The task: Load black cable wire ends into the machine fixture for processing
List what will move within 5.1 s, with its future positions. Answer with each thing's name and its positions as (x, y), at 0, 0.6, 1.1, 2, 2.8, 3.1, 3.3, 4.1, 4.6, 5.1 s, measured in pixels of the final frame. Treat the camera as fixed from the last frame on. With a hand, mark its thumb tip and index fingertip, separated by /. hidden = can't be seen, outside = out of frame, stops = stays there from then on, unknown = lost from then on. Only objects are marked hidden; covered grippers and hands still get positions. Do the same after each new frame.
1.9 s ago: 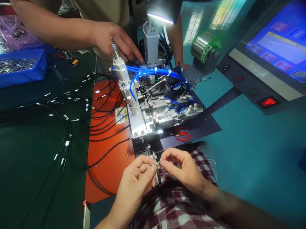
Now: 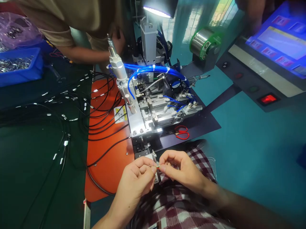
left hand: (159, 164)/(157, 168) (162, 169)/(158, 174) (156, 162)/(154, 168) (154, 162)/(153, 168) (155, 162)/(152, 168) (155, 162)/(152, 166) (155, 161)/(151, 166) (157, 166)/(153, 172) (155, 161)/(153, 168) (156, 162)/(153, 168)
right hand: (158, 167)/(162, 169) (160, 169)/(163, 171) (159, 165)/(161, 167) (157, 168)/(159, 168) (158, 167)/(159, 168) (160, 166)/(160, 172) (159, 169)/(158, 171) (159, 168)/(162, 169) (157, 164)/(158, 164) (156, 163)/(159, 167)

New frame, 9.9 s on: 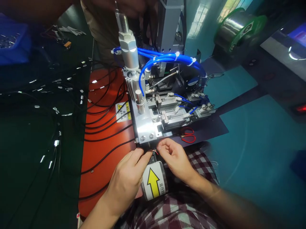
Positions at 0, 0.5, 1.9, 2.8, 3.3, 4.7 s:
left hand: (144, 161)/(152, 152) (144, 161)/(152, 153) (142, 162)/(152, 153) (137, 164)/(148, 153) (139, 162)/(148, 153) (140, 159)/(148, 153)
right hand: (158, 146)/(158, 151) (159, 147)/(159, 151) (160, 148)/(160, 152) (159, 146)/(159, 152) (157, 147)/(158, 151) (155, 145)/(166, 152)

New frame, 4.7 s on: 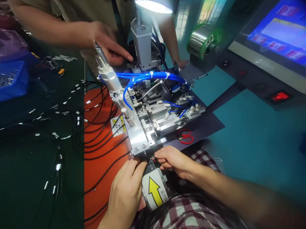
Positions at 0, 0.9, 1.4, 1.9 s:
right hand: (153, 154)/(163, 160) (155, 155)/(160, 161) (153, 153)/(156, 158) (153, 153)/(156, 159)

